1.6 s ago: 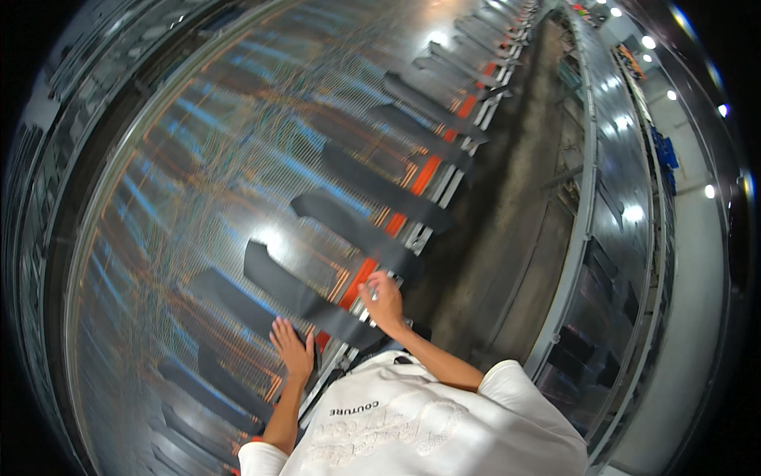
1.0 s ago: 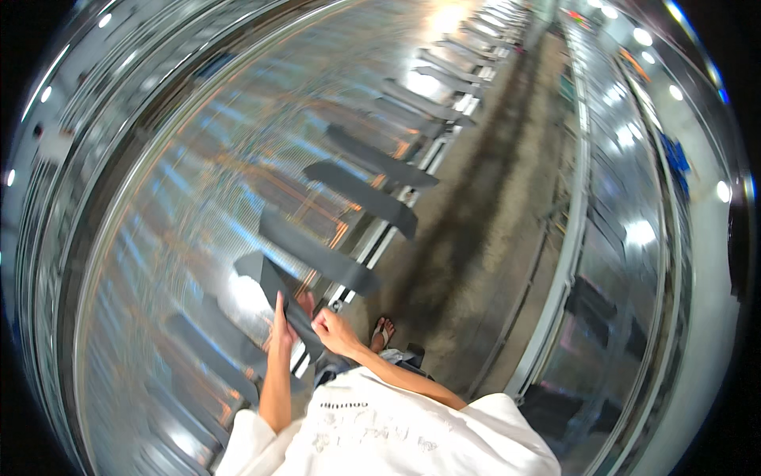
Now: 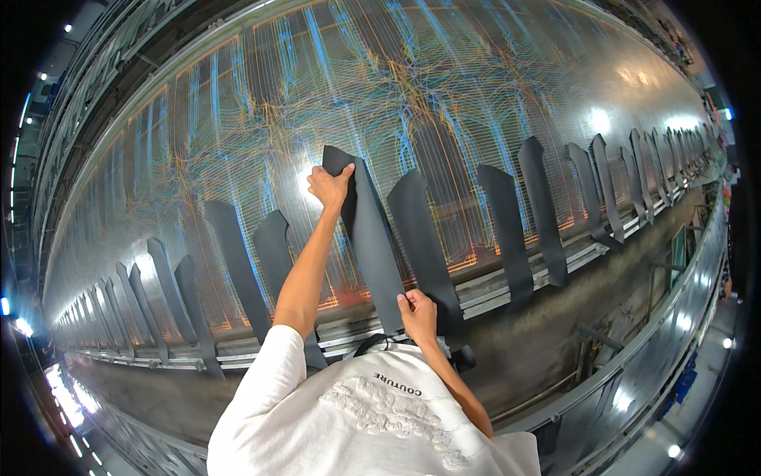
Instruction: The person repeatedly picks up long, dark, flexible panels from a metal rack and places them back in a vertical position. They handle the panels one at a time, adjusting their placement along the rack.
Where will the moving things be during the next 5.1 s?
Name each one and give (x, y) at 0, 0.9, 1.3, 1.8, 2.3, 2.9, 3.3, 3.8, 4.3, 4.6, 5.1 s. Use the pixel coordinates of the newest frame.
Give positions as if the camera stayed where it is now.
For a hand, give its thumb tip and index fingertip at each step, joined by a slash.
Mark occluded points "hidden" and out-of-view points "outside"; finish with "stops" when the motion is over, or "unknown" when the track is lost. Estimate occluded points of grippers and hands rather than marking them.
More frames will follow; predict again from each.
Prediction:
long dark flexible panel: (372, 238) (366, 233) (366, 234) (362, 236) (361, 234) (360, 234) (359, 234) (364, 232) (365, 235) (361, 223) (354, 221)
left hand: (353, 167)/(324, 172) (351, 167)/(325, 176) (349, 166)/(322, 174) (347, 164)/(316, 171) (346, 163)/(316, 170) (346, 164)/(313, 170) (346, 163)/(313, 169) (349, 162)/(307, 158) (373, 215)/(365, 189) (398, 294)/(386, 259) (415, 289)/(396, 261)
right hand: (401, 297)/(405, 302) (398, 292)/(403, 297) (394, 293)/(399, 299) (394, 289)/(397, 296) (394, 287)/(396, 297) (392, 287)/(395, 297) (392, 287)/(395, 297) (393, 287)/(406, 291) (393, 288)/(403, 292) (403, 295)/(414, 301) (521, 291)/(539, 293)

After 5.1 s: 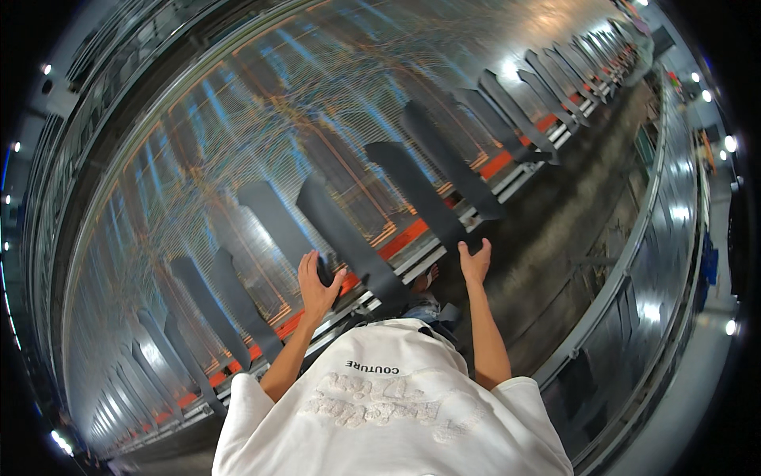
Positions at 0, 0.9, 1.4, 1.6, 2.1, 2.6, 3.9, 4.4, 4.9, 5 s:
long dark flexible panel: (419, 193) (412, 205) (394, 175) (392, 171) stops
left hand: (345, 273)/(321, 254) (369, 144)/(377, 146) (358, 124)/(337, 140) (357, 126)/(329, 138) (358, 125)/(334, 138) (358, 126)/(333, 138) (358, 126)/(331, 137) stops
right hand: (463, 243)/(485, 239) (473, 236)/(478, 238) (443, 210)/(448, 212) (441, 205)/(447, 207) (442, 205)/(448, 208) (439, 208)/(444, 212) stops

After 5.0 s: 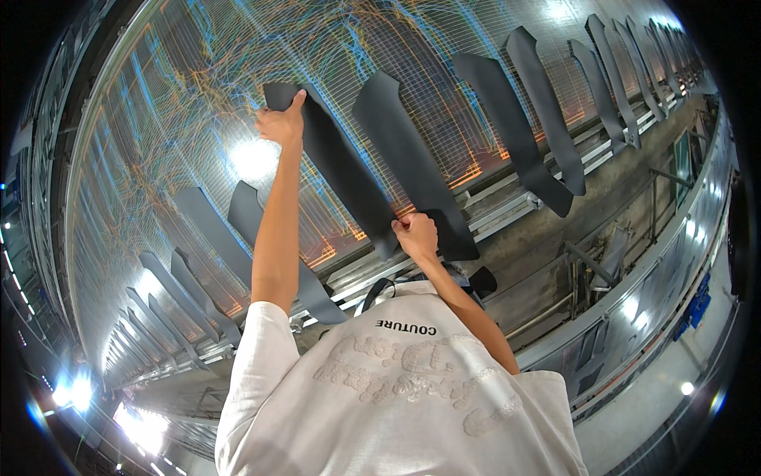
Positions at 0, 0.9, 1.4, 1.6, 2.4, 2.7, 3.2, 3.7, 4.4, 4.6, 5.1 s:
long dark flexible panel: (340, 170) (344, 171) (326, 153) stops
long dark flexible panel: (509, 127) (509, 127) (509, 127) (507, 121) (530, 140) (514, 130) (484, 89) (485, 89) (486, 90) (486, 92) (480, 95)
left hand: (310, 93)/(270, 110) (315, 100)/(262, 100) (397, 215)/(376, 188) (418, 201)/(405, 183) (493, 80)/(496, 87) (460, 24)/(462, 28) (445, 26)/(403, 33) (444, 30)/(404, 36) (442, 32)/(405, 36) (442, 31)/(404, 36) (439, 30)/(399, 35)
right hand: (395, 222)/(400, 226) (392, 223)/(406, 220) (508, 187)/(523, 189) (556, 186)/(575, 198) (593, 196)/(597, 193) (598, 185)/(601, 185) (539, 157)/(546, 166) (537, 159)/(544, 165) (533, 163)/(540, 168) (530, 164)/(536, 171) (519, 165)/(525, 176)

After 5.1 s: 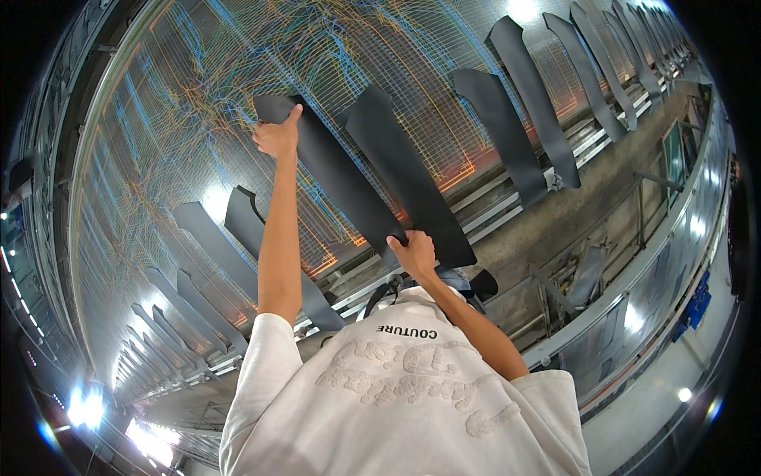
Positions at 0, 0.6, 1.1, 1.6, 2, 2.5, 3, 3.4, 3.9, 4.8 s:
long dark flexible panel: (339, 176) (339, 176) (337, 176) (338, 176) (338, 176) (338, 176) (338, 177) (331, 168) (325, 163) (325, 163)
long dark flexible panel: (504, 131) (504, 131) (504, 131) (504, 131) (504, 131) (504, 131) (504, 131) (504, 131) (506, 133) (519, 173)
left hand: (301, 108)/(269, 122) (301, 107)/(268, 123) (301, 107)/(267, 123) (301, 107)/(269, 123) (301, 108)/(269, 123) (301, 107)/(266, 122) (304, 104)/(254, 119) (375, 177)/(350, 149) (401, 207)/(378, 184) (490, 89)/(493, 79)
right hand: (390, 240)/(402, 247) (389, 237)/(403, 245) (388, 238)/(403, 246) (388, 239)/(400, 244) (387, 237)/(402, 246) (387, 238)/(401, 246) (387, 238)/(402, 245) (384, 238)/(401, 241) (527, 194)/(536, 192) (589, 226)/(587, 217)

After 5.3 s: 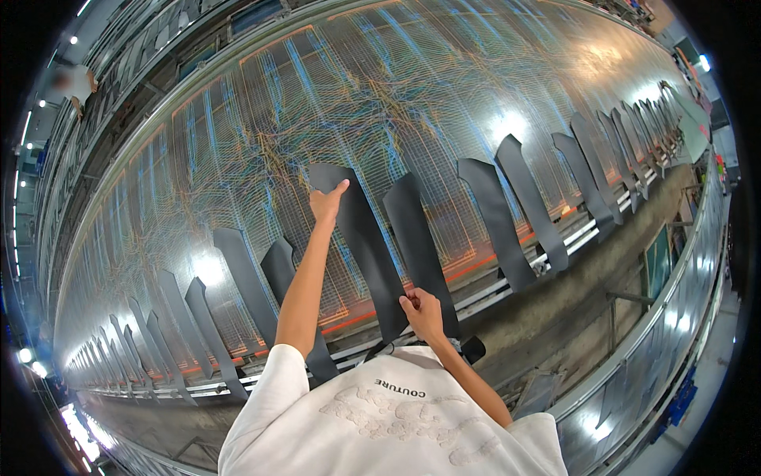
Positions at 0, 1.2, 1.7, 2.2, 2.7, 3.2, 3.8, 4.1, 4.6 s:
long dark flexible panel: (372, 250) (365, 245) (366, 252) (365, 246) (365, 246) (364, 246) (360, 230) (364, 236) (364, 236)
left hand: (346, 182)/(331, 193) (346, 187)/(324, 193) (344, 186)/(318, 190) (344, 184)/(320, 188) (345, 184)/(317, 188) (346, 183)/(316, 187) (395, 267)/(381, 242) (401, 279)/(389, 262) (474, 254)/(472, 252)
right hand: (402, 299)/(406, 301) (402, 292)/(405, 293) (401, 292)/(407, 292) (401, 295)/(415, 292) (403, 294)/(416, 290) (402, 295)/(414, 290) (410, 284)/(424, 282) (520, 270)/(534, 272) (514, 285)/(515, 280)

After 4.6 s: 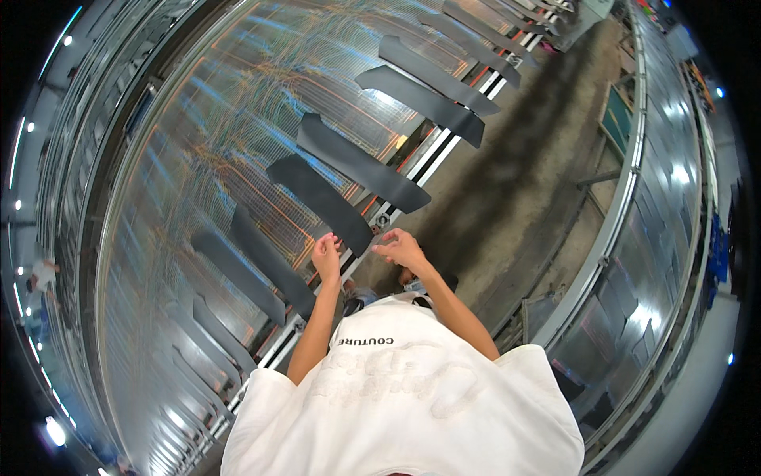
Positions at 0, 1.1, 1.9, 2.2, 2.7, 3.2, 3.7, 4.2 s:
long dark flexible panel: (322, 200) (331, 206) (342, 214) (364, 182) (251, 163) (204, 121) stops
left hand: (328, 239)/(331, 237) (306, 197)/(319, 195) (328, 209)/(333, 209) (309, 192)/(342, 186) (217, 142)/(219, 155) (201, 156)/(203, 174) (363, 227)/(367, 227) (415, 162)/(417, 164)
right hand: (375, 250)/(385, 242) (348, 252)/(366, 254) (425, 165)/(422, 154) (331, 160)/(321, 156) (379, 145)/(380, 142) (402, 186)/(407, 185) (435, 147)/(441, 142) (464, 132)/(471, 129)

